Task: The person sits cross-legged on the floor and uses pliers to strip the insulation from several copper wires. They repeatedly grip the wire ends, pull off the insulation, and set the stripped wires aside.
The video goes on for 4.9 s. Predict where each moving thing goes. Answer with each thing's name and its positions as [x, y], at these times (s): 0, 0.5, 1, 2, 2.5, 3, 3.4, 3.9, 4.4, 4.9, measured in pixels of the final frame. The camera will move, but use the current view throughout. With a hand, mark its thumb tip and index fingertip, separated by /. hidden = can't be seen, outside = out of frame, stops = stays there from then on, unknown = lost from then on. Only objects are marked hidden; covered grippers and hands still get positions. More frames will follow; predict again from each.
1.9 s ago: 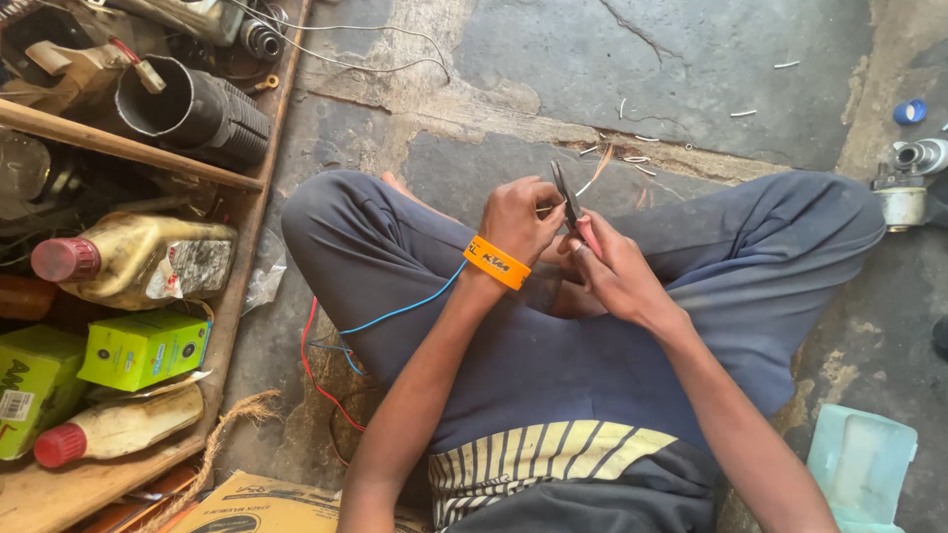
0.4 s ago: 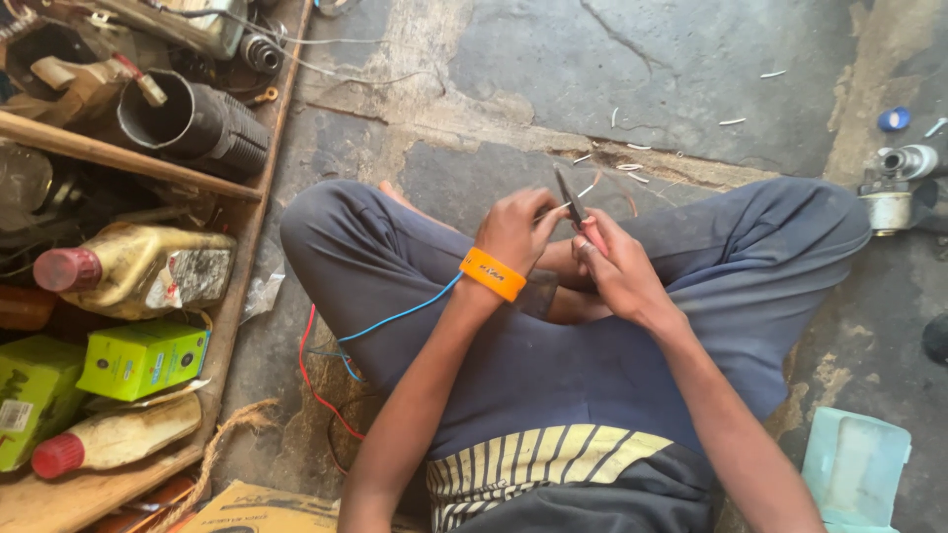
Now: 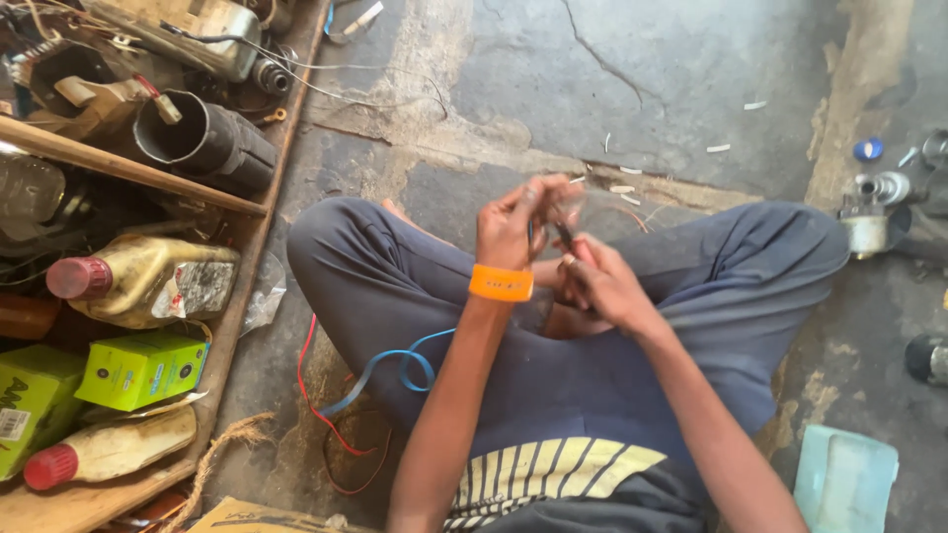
red-handled needle-nose pliers: [570, 243] [575, 228] [583, 226] [575, 229] [578, 225] [583, 221] [592, 221] [584, 229] stops
blue and white wire with bare copper end: [456, 330] [502, 287] [467, 266] [448, 277] [461, 272] [463, 267] [468, 257] [466, 273] [473, 279] [471, 280]
left hand: [536, 188]/[560, 188] [565, 219]/[553, 189] [577, 234]/[560, 225] [573, 236]/[542, 235] [575, 229]/[527, 234] [582, 227]/[525, 232] [588, 233]/[533, 231] [562, 216]/[543, 235] [576, 231]/[538, 244] [576, 234]/[532, 248]
right hand: [565, 255]/[560, 259] [575, 252]/[565, 245] [587, 252]/[579, 219] [579, 255]/[567, 237] [581, 247]/[572, 237] [589, 245]/[588, 218] [584, 238]/[588, 237] [578, 253]/[566, 229] stops

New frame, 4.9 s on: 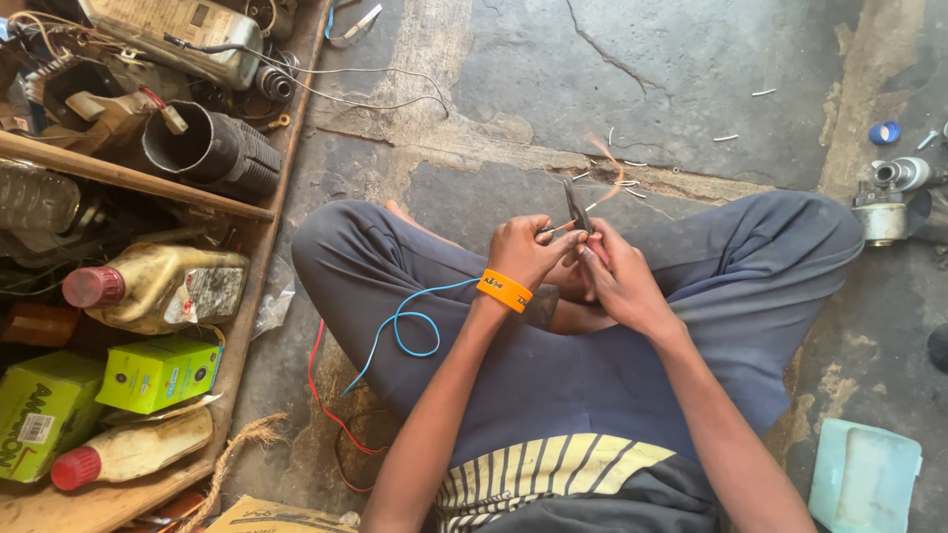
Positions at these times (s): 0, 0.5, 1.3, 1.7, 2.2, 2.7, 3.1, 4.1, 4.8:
red-handled needle-nose pliers: [584, 227] [585, 225] [584, 225] [592, 220] [622, 205] [619, 208] [618, 210] [632, 265] [593, 277]
blue and white wire with bare copper end: [476, 281] [479, 278] [480, 279] [482, 277] [522, 233] [503, 239] [490, 237] [447, 238] [431, 246]
left hand: [581, 233]/[537, 247] [581, 229]/[537, 247] [582, 229]/[538, 247] [585, 229]/[535, 252] [558, 230]/[517, 243] [536, 236]/[498, 248] [516, 231]/[482, 244] [485, 225]/[436, 254] [466, 225]/[419, 264]
right hand: [582, 249]/[573, 235] [583, 247]/[576, 234] [581, 245]/[576, 224] [588, 241]/[594, 207] [610, 226]/[608, 201] [610, 227]/[612, 198] [609, 226]/[613, 195] [652, 254]/[629, 251] [608, 294]/[590, 260]

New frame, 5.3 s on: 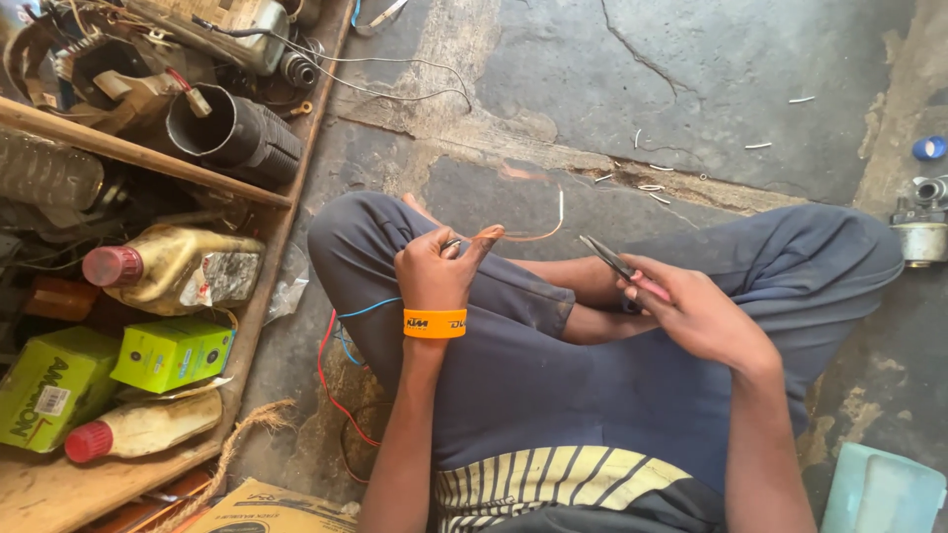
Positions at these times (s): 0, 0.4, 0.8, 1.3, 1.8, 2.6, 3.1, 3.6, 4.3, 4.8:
red-handled needle-nose pliers: [624, 269] [618, 257] [630, 259] [617, 222] [729, 178] [609, 295] [605, 280] [615, 259] [639, 224] [662, 208]
blue and white wire with bare copper end: [453, 246] [453, 250] [453, 248] [476, 261] [533, 329] [511, 265] [528, 275] [555, 285] [632, 347] [644, 341]
left hand: [495, 226]/[439, 265] [498, 232]/[443, 270] [497, 231]/[440, 269] [510, 247]/[480, 266] [570, 298]/[534, 328] [501, 259]/[491, 305] [523, 269]/[516, 306] [552, 283]/[537, 318] [667, 333]/[622, 369] [678, 333]/[633, 368]
right hand: [631, 290]/[618, 255] [623, 273]/[615, 239] [633, 276]/[619, 243] [608, 233]/[622, 235] [722, 160]/[713, 177] [616, 316]/[596, 309] [611, 295]/[584, 270] [616, 270]/[597, 264] [618, 224]/[642, 222] [633, 220]/[643, 225]

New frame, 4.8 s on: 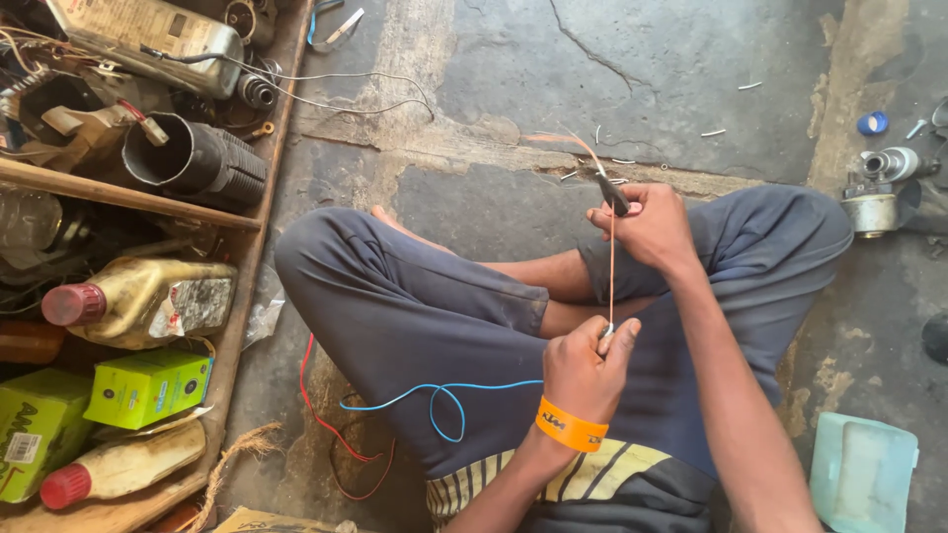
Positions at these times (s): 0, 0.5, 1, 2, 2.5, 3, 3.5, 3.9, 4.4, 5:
red-handled needle-nose pliers: [618, 201] [635, 198] [655, 198] [675, 196] [681, 194] [661, 201] [577, 277] [562, 289] [560, 292] [559, 283]
blue and white wire with bare copper end: [609, 332] [620, 339] [628, 348] [638, 356] [644, 365] [573, 328] [441, 250] [500, 292] [488, 284] [489, 283]
left hand: [638, 321]/[599, 359] [648, 330]/[609, 363] [651, 340]/[616, 370] [661, 359]/[624, 380] [664, 366]/[631, 385] [587, 324]/[563, 350] [462, 256]/[455, 265] [546, 284]/[536, 268] [538, 286]/[537, 283] [534, 285]/[535, 287]
right hand: [591, 215]/[601, 218] [603, 212]/[616, 221] [612, 213]/[625, 218] [628, 214]/[638, 212] [632, 213]/[642, 210] [619, 220]/[632, 223] [569, 302]/[554, 292] [558, 309]/[558, 296] [554, 312]/[542, 285] [556, 306]/[553, 300]

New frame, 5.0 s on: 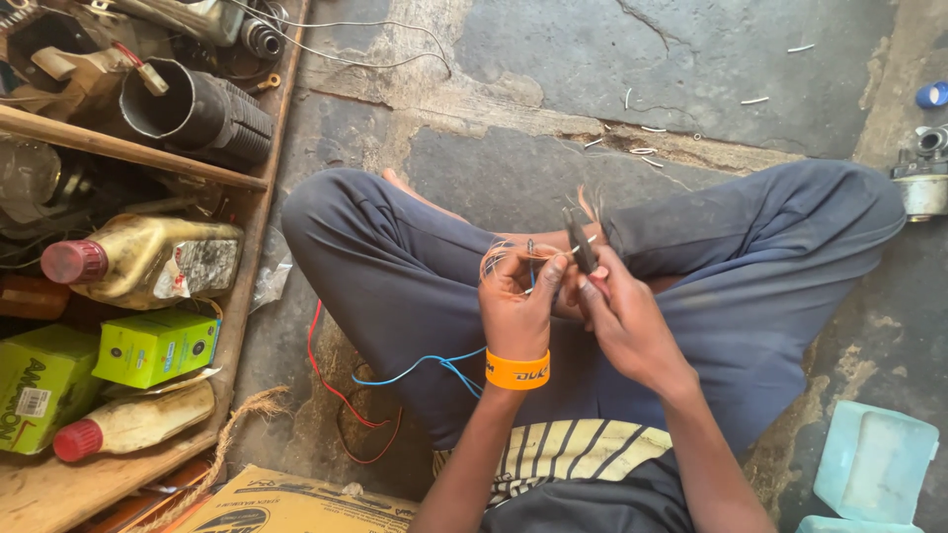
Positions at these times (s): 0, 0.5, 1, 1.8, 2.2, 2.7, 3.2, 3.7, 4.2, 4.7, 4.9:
red-handled needle-nose pliers: [585, 258] [680, 175] [701, 170] [763, 183] [682, 229] [692, 209] [625, 235] [613, 239] [620, 234] [630, 227] [631, 229]
blue and white wire with bare copper end: [511, 255] [635, 317] [661, 334] [515, 245] [482, 278] [610, 293] [505, 237] [502, 254] [506, 262] [502, 256] [497, 256]
left hand: [560, 259]/[560, 262] [646, 323]/[631, 345] [679, 339]/[651, 367] [433, 265]/[433, 243] [248, 344]/[205, 308] [594, 303]/[600, 347] [597, 220]/[603, 170] [611, 248]/[583, 250] [611, 241]/[574, 253] [608, 235]/[592, 236] [597, 229]/[565, 246]
right hand: [581, 282]/[577, 276] [641, 180]/[677, 196] [659, 172]/[681, 195] [705, 182]/[724, 201] [647, 233]/[684, 244] [643, 218]/[672, 230] [600, 255]/[595, 259] [609, 258]/[608, 260] [611, 255]/[602, 247] [613, 243]/[604, 241] [611, 241]/[607, 245]

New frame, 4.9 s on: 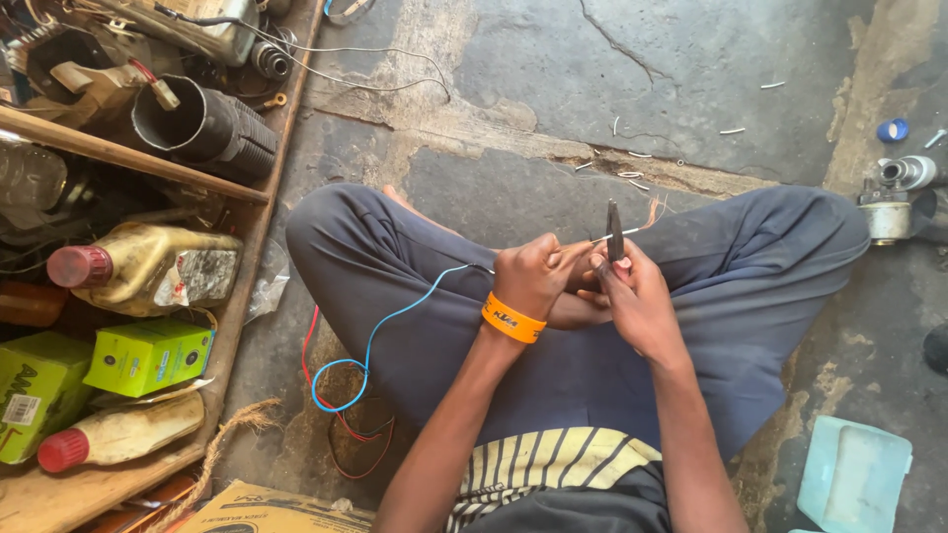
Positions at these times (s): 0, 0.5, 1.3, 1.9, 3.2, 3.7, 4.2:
red-handled needle-nose pliers: [615, 246] [616, 246] [621, 249] [622, 250] [631, 245] [639, 245] [697, 221]
blue and white wire with bare copper end: [487, 271] [476, 271] [467, 287] [452, 288] [468, 315] [486, 334] [441, 328]
left hand: [582, 246]/[552, 262] [556, 255]/[537, 269] [554, 272]/[524, 288] [544, 277]/[506, 297] [577, 317]/[536, 333] [607, 347]/[560, 361] [563, 329]/[521, 353]
right hand: [596, 257]/[592, 261] [597, 258]/[596, 253] [600, 266]/[607, 260] [599, 265]/[609, 257] [607, 271]/[615, 254] [612, 275]/[624, 255] [669, 227]/[671, 239]

